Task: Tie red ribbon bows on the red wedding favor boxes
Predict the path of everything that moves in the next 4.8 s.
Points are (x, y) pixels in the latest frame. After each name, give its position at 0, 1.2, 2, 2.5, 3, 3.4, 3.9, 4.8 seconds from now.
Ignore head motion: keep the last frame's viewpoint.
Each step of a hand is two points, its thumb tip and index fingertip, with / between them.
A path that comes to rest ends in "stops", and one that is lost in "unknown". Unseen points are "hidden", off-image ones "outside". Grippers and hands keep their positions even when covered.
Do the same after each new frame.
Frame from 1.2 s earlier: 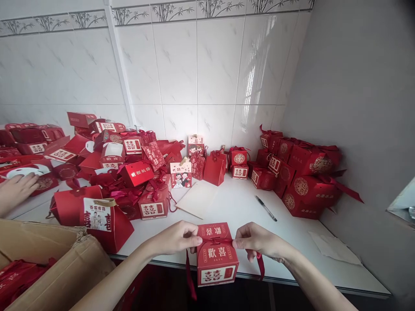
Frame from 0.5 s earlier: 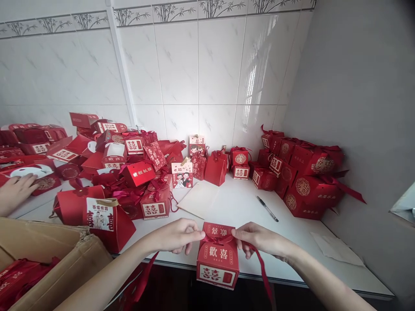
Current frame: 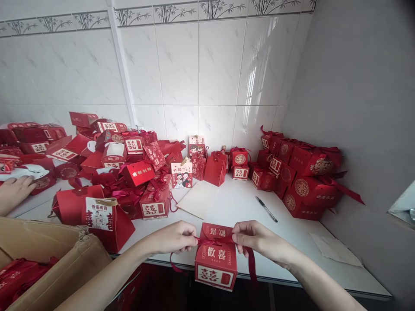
left hand: (201, 241)/(191, 245) (210, 235)/(206, 243) (217, 228)/(224, 236) (217, 226)/(216, 229) (216, 237)/(220, 239) (218, 232)/(221, 239) (216, 223)/(220, 237) (209, 224)/(209, 233)
right hand: (230, 238)/(236, 246) (216, 230)/(213, 238) (218, 236)/(220, 226) (218, 234)/(224, 223) (220, 229)/(222, 228) (220, 227)/(220, 229) (225, 236)/(221, 235) (239, 230)/(233, 237)

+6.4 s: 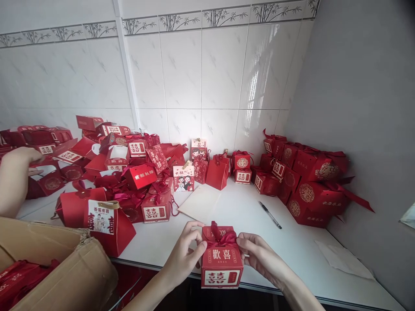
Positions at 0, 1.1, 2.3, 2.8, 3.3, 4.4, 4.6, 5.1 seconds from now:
red favor box with red ribbon: (221, 256) (220, 258) (222, 261) (222, 259) (212, 250) (217, 248) stops
left hand: (205, 239)/(198, 250) (208, 232)/(201, 247) (207, 239)/(198, 251) (216, 259)/(208, 239) (196, 226)/(201, 226) (202, 237)/(216, 231) (205, 240)/(217, 236) (213, 236)/(224, 232)
right hand: (237, 237)/(242, 249) (232, 222)/(237, 226) (237, 240)/(249, 262) (246, 231)/(241, 238) (236, 284)/(237, 288) (223, 273)/(213, 269) (219, 282)/(213, 279) (232, 269)/(230, 264)

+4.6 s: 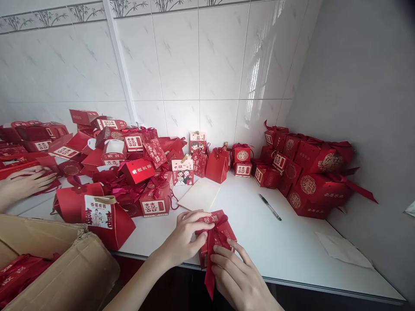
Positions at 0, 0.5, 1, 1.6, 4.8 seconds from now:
red favor box with red ribbon: (216, 241) (218, 242) (219, 244) (219, 244) (225, 222)
left hand: (204, 233)/(216, 229) (212, 229)/(223, 225) (213, 231)/(226, 230) (214, 231)/(226, 230) unknown
right hand: (218, 274)/(211, 271) (231, 261)/(229, 256) (245, 284)/(232, 275) (240, 261)/(245, 282) (240, 209)/(217, 213)

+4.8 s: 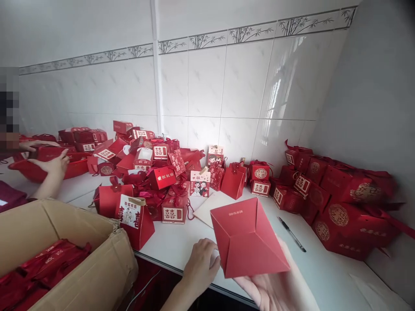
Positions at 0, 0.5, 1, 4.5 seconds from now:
red favor box with red ribbon: (248, 239) (240, 242) (233, 255) (240, 275)
right hand: (264, 228)/(239, 229) (261, 230)/(228, 234) (251, 247)/(234, 235) (247, 296)/(264, 250)

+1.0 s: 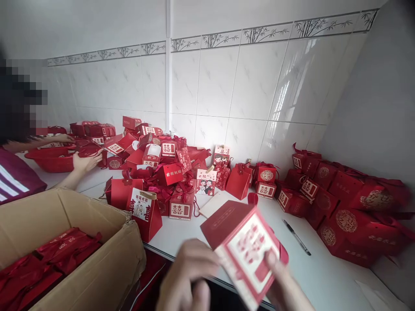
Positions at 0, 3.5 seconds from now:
red favor box with red ribbon: (243, 251) (254, 269)
right hand: (263, 244)/(244, 232) (259, 289)/(279, 246)

